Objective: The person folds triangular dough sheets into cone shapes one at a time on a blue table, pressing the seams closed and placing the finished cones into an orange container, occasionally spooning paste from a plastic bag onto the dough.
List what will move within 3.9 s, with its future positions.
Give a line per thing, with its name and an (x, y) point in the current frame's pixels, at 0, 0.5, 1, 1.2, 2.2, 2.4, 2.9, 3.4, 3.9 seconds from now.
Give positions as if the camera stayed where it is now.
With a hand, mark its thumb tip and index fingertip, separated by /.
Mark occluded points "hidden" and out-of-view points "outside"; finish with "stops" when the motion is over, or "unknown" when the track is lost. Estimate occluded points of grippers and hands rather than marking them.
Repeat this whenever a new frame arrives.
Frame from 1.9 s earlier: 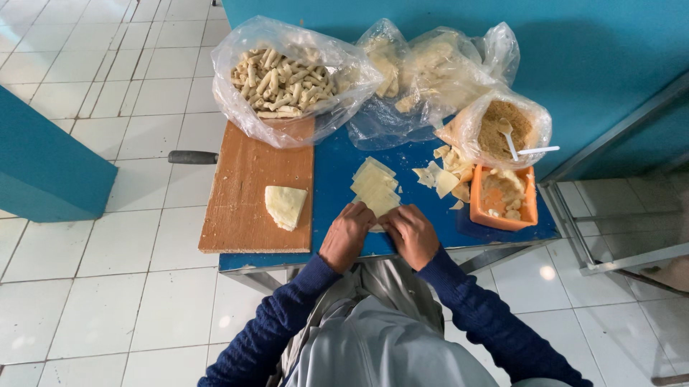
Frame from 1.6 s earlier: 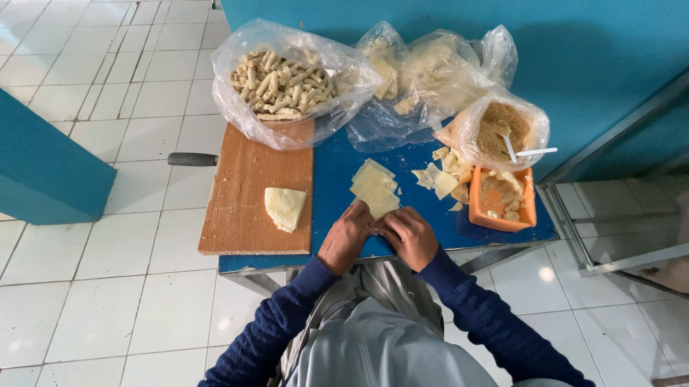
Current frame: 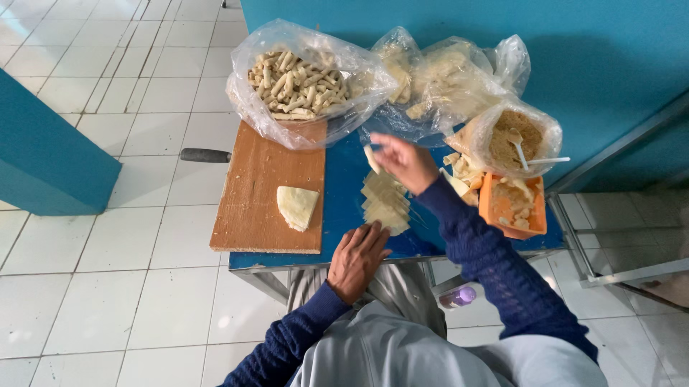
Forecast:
white plastic spoon: (519, 148) (519, 148) (519, 148) (519, 148) (519, 148) (519, 148) (519, 148) (513, 149) (513, 162)
torn dough scrap: (458, 186) (452, 189) (438, 209) (414, 229) (369, 233) (350, 227) (372, 205) (439, 194) (439, 194)
small dough patch: hidden hidden hidden hidden (417, 222) (393, 210) (387, 220) stops
left hand: (389, 252)/(386, 227) (385, 251)/(387, 231) (396, 242)/(392, 229) (404, 229)/(410, 229) (359, 232)/(360, 227) (340, 225)/(335, 224) (370, 211)/(359, 197) (388, 221)/(385, 204) (369, 231)/(355, 220)
right hand: (375, 156)/(369, 133) (458, 181)/(454, 173) (443, 208)/(438, 200) (424, 234)/(413, 223) (427, 216)/(426, 217) (406, 212)/(407, 206) (430, 212)/(415, 201) (511, 161)/(523, 154) (528, 171)/(524, 162)

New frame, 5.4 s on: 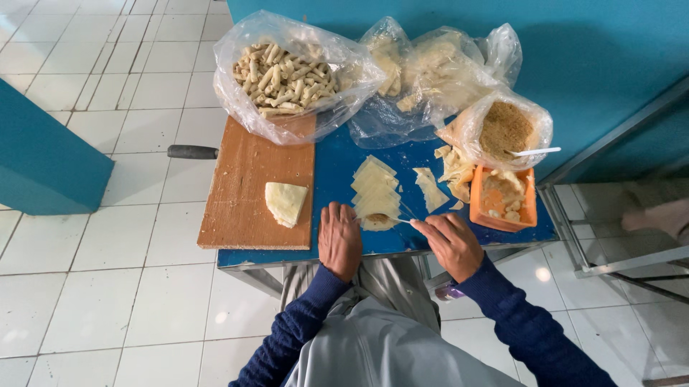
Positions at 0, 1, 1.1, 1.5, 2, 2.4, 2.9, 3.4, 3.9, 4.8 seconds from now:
white plastic spoon: (394, 219) (508, 139) stops
left hand: (355, 221)/(350, 218) (356, 220)/(355, 213) (356, 221)/(355, 214) (357, 220)/(355, 212) (354, 224)/(363, 207) (358, 229)/(365, 211) (357, 222)/(363, 210) (359, 217)/(362, 208) (361, 221)/(362, 208) (375, 235)/(369, 209)
right hand: (431, 234)/(415, 217) (500, 187)/(494, 172) (492, 214)/(496, 198) (486, 218)/(488, 211) (426, 219)/(400, 204) (411, 207)/(375, 202) (419, 226)/(406, 216) (402, 222)/(405, 218) (403, 219)/(407, 220) (389, 226)/(386, 219)

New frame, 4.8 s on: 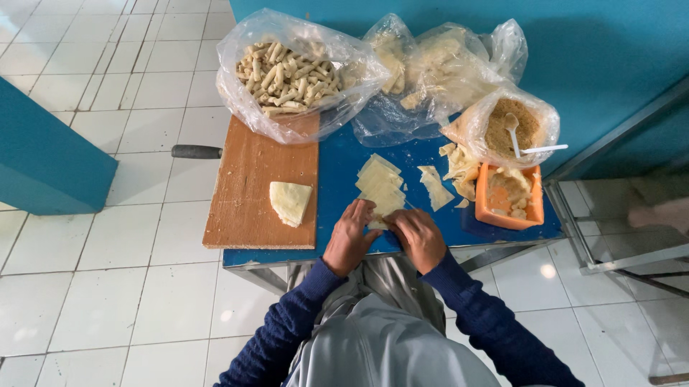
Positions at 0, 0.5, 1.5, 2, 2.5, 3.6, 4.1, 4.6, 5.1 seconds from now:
triangular dough wrapper: (379, 220) (381, 213) (380, 212) (379, 214) (379, 211) (387, 182) (396, 220) (404, 228) (402, 229)
left hand: (380, 233)/(374, 207) (374, 213)/(374, 211) (375, 209)/(376, 205) (375, 207)/(376, 204) (374, 210)/(373, 198) (378, 227)/(374, 208) (392, 224)/(395, 215) (399, 232)/(402, 222) (402, 236)/(404, 224)
right hand: (394, 225)/(390, 217) (393, 209)/(393, 206) (386, 209)/(385, 206) (386, 211)/(389, 207) (396, 217)/(386, 200) (393, 187)/(395, 155) (449, 220)/(456, 198) (484, 216)/(491, 209) (413, 244)/(416, 227)

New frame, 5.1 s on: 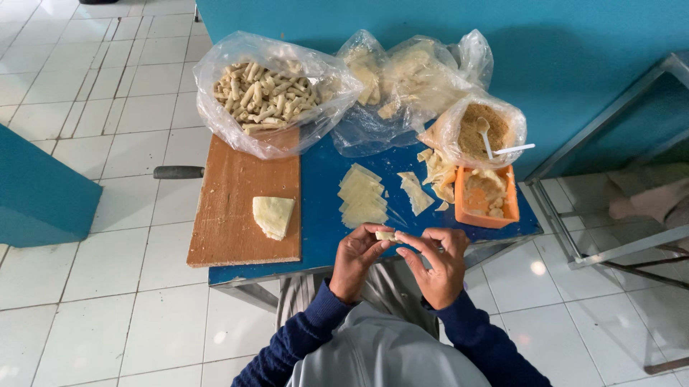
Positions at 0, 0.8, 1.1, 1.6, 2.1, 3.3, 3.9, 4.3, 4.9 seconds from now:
white plastic spoon: (486, 139) (486, 139) (486, 139) (486, 139) (486, 139) (485, 138) (494, 149) (495, 148) (393, 204)
triangular dough wrapper: (385, 235) (392, 251) (392, 252) (356, 179) hidden hidden hidden hidden hidden
left hand: (388, 243)/(390, 230) (393, 258)/(397, 250) (389, 256)/(394, 246) (349, 233)/(341, 205) (357, 218)/(344, 208) (349, 220)/(351, 213) (348, 219)/(349, 210) (346, 219)/(345, 208) (349, 218)/(343, 205)
right hand: (398, 250)/(400, 232) (398, 256)/(409, 246) (411, 255)/(400, 226) (368, 173)/(359, 167) (378, 205)/(382, 201) (483, 149)/(495, 145) (513, 150)/(510, 148) (518, 158)/(515, 152) (422, 207)/(416, 201)

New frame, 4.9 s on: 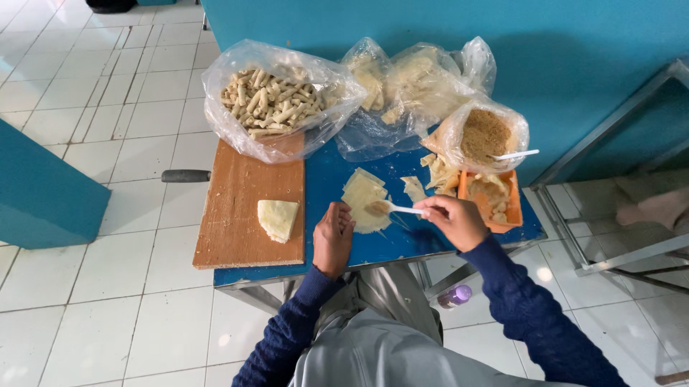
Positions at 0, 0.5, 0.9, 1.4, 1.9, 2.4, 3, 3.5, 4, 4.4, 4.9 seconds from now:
white plastic spoon: (396, 209) (383, 220) (448, 185) (497, 150) stops
left hand: (353, 222)/(347, 209) (356, 220)/(353, 208) (363, 229)/(357, 211) (362, 225)/(362, 211) (362, 225)/(363, 217) (362, 214)/(363, 214) (359, 223)/(365, 215) (359, 220)/(365, 215) (359, 218)/(365, 215) (358, 215)/(364, 213) (367, 220)/(364, 214)
right hand: (426, 212)/(420, 206) (417, 225)/(403, 215) (482, 202)/(476, 192) (416, 221)/(406, 214) (381, 228)/(382, 216) (380, 214)/(381, 211) (374, 216)/(375, 213) (374, 218)/(375, 215) (370, 216)/(376, 213) (372, 221)/(375, 211) (374, 214)/(375, 210)

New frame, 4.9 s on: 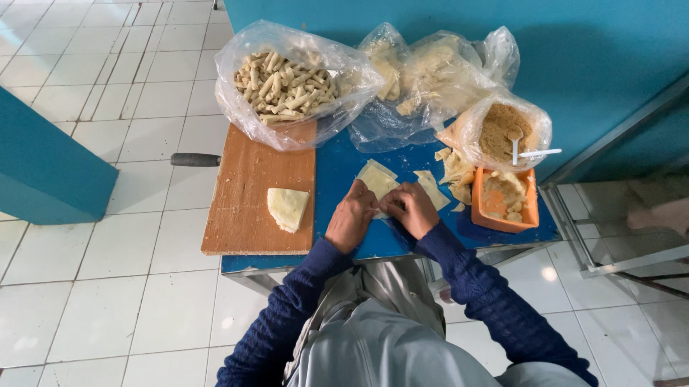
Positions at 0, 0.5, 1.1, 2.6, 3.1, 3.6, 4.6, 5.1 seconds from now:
triangular dough wrapper: (380, 212) (376, 208) (377, 206) (394, 190) (384, 216) (398, 233) (398, 237) (405, 245)
left hand: (375, 213)/(374, 206) (368, 213)/(373, 203) (371, 206)/(373, 200) (372, 226)/(377, 209) (383, 220)/(384, 207) (393, 235)/(395, 225) (400, 243)/(400, 232) (403, 251)/(402, 242)
right hand: (383, 207)/(384, 202) (384, 206)/(384, 200) (387, 204)/(384, 197) (402, 192)/(393, 183) (395, 220)/(395, 208) (487, 222)/(493, 210) (416, 252)/(408, 231) (417, 249)/(413, 245)

